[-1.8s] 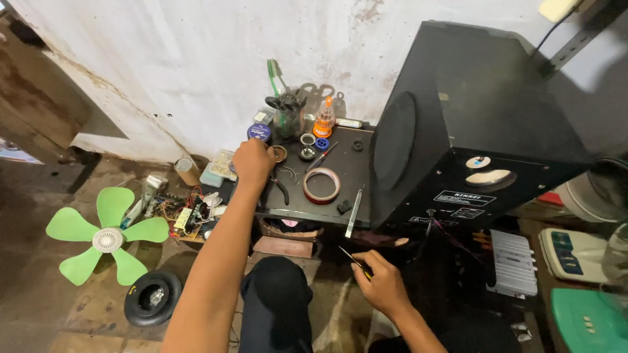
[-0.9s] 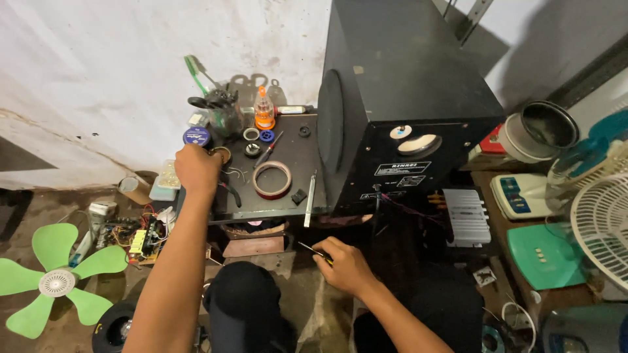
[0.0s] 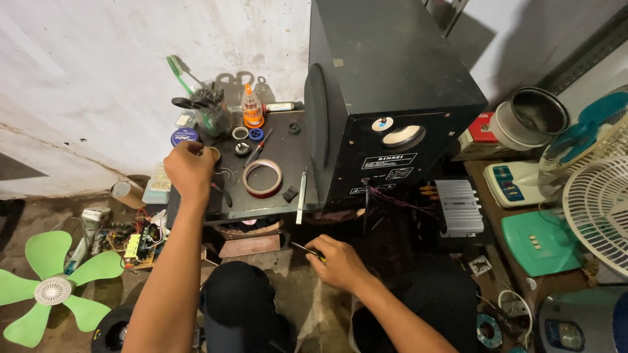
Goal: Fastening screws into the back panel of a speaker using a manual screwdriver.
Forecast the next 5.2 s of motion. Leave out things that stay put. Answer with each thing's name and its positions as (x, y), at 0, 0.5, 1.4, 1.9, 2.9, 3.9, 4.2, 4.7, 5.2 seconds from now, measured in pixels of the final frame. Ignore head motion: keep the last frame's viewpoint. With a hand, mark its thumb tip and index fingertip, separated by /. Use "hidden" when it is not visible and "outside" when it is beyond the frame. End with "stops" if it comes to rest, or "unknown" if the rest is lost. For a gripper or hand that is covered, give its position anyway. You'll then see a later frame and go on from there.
yellow and black screwdriver: (315, 254) (320, 236) (330, 233) (341, 247) (412, 258) (442, 214) (440, 210) (436, 204) (433, 206)
small dark screw: hidden hidden (302, 219) (317, 230) (387, 226) (422, 172) stops
left hand: (206, 152)/(202, 149) (275, 199)/(282, 193) (303, 221)/(310, 201) (316, 231)/(328, 214) (386, 226)/(385, 201) (423, 180)/(420, 175) (422, 177)/(421, 174) (423, 184)/(423, 176) (426, 183)/(423, 176)
right hand: (309, 256)/(306, 248) (315, 241)/(313, 229) (329, 239)/(325, 226) (346, 242)/(336, 245) (402, 260)/(406, 249) (436, 213)/(441, 206) (434, 208)/(439, 203) (431, 202)/(432, 201) (440, 202)/(425, 204)

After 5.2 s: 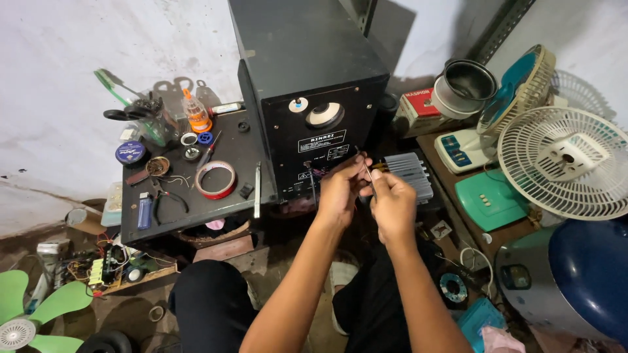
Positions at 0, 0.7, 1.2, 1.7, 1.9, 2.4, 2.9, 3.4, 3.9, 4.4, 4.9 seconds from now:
left hand: (363, 159)/(363, 153) (324, 101)/(314, 72) (317, 100)/(310, 72) stops
right hand: (378, 174)/(366, 178) (365, 177)/(369, 176) (371, 174)/(373, 171) (374, 166)/(365, 171) (362, 175)/(366, 171) (368, 172)/(369, 173) (368, 176)/(374, 171) (366, 174)/(371, 165) (369, 173)/(372, 165) (367, 173)/(370, 169) (363, 171)/(366, 168)

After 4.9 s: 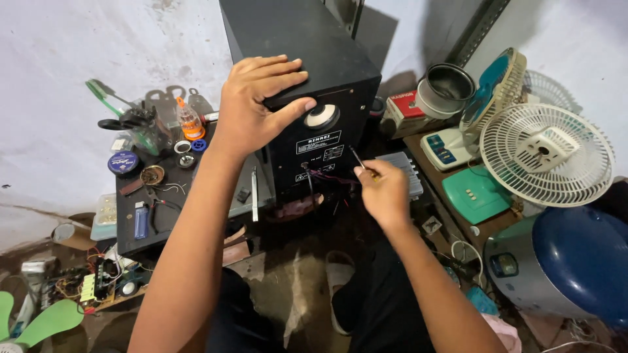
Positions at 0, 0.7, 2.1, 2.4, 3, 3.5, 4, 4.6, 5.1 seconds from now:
right hand: (357, 170)/(360, 167) (361, 168)/(358, 168) (368, 162)/(359, 166) (362, 168)/(369, 169) (363, 169)/(367, 164) (361, 168)/(364, 161) stops

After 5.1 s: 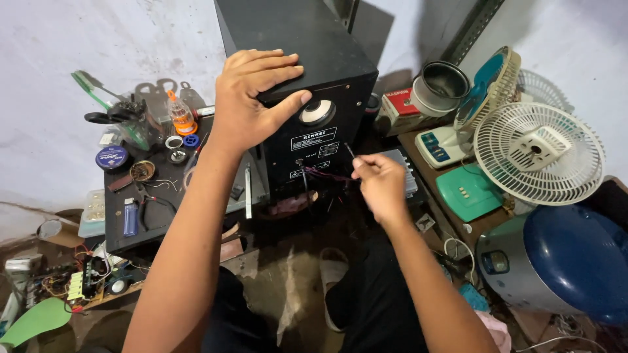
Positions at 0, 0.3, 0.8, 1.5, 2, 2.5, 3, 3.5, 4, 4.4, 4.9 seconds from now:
yellow and black screwdriver: (360, 165) (360, 166) (362, 167) (365, 168) (367, 168) (360, 164) (359, 162) (360, 161) (287, 231) (281, 235) (279, 239)
left hand: (310, 92)/(302, 73) (309, 93)/(301, 72) (309, 95)/(300, 73) (309, 94)/(301, 71) (309, 93)/(301, 72) (309, 93)/(301, 72) (308, 93)/(302, 73) (306, 100)/(301, 71) (138, 169)/(145, 167) (130, 170)/(130, 173) (145, 169)/(139, 171)
right hand: (358, 160)/(354, 161) (352, 166)/(356, 163) (355, 167)/(360, 161) (361, 158)/(362, 163) (362, 158)/(363, 164) (358, 159)/(354, 162) (356, 160)/(351, 160) (357, 163)/(357, 159) (290, 232)/(282, 230) (281, 235)/(274, 236) (276, 240)/(271, 241)

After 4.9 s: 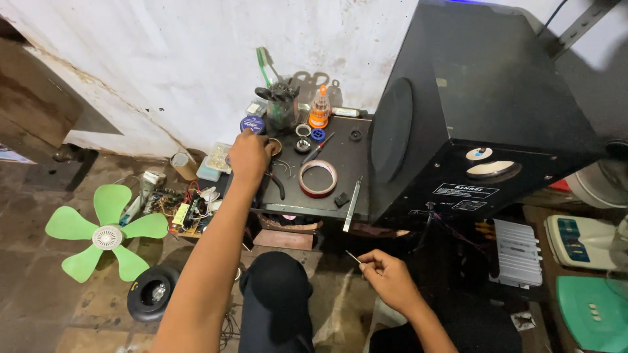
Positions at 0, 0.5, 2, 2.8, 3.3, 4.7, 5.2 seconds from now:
yellow and black screwdriver: (365, 266) (366, 261) (441, 286) (428, 282) (422, 258) (411, 251) (408, 249)
small dark screw: hidden hidden (415, 259) (406, 243) (406, 206) stops
left hand: (272, 146)/(266, 146) (280, 135)/(279, 133) (414, 257)/(427, 258) (407, 243)/(408, 225) (406, 215)/(409, 210) (408, 205)/(410, 206) (404, 206)/(407, 205)
right hand: (362, 265)/(355, 263) (362, 261)/(357, 258) (442, 293)/(432, 275) (423, 285)/(423, 270) (416, 259)/(419, 243) (417, 234)/(406, 240) (417, 231)/(401, 234)

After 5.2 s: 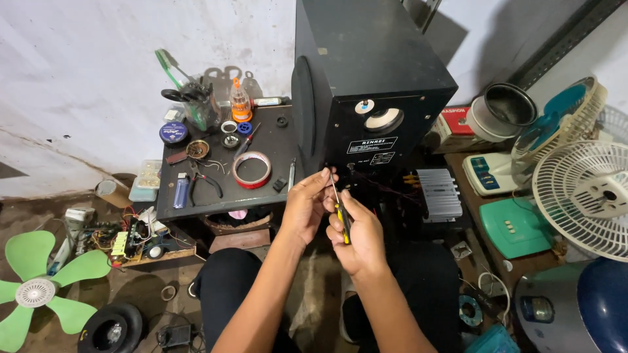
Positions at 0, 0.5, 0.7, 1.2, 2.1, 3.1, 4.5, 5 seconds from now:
left hand: (329, 171)/(333, 170) (330, 170)/(333, 172) (330, 168)/(334, 180) (348, 127)/(343, 74) (347, 129)/(343, 82) stops

